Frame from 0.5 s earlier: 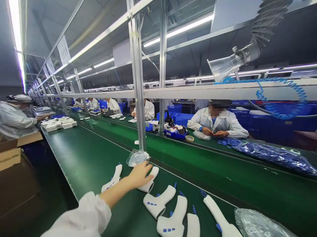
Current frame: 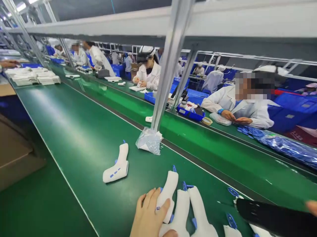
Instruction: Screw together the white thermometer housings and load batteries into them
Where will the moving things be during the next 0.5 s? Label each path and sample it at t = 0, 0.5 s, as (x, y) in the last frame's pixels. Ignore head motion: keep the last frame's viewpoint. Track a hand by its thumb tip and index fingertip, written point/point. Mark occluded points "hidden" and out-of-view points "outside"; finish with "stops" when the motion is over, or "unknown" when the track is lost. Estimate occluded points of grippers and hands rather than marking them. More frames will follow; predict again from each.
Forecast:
left hand: (171, 232)/(170, 201) (166, 216)/(171, 201)

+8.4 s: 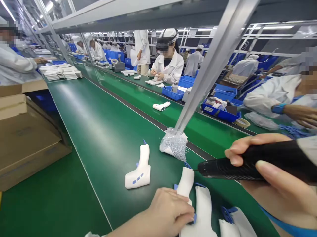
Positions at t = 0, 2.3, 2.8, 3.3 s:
black electric screwdriver: (258, 165) hidden hidden (181, 222)
white thermometer housing: (183, 191) (180, 205) stops
white thermometer housing: (140, 171) (140, 171) (140, 171) (155, 217)
left hand: (193, 215)/(192, 217) (217, 231)/(204, 225) (161, 189)/(155, 166) outside/(154, 224)

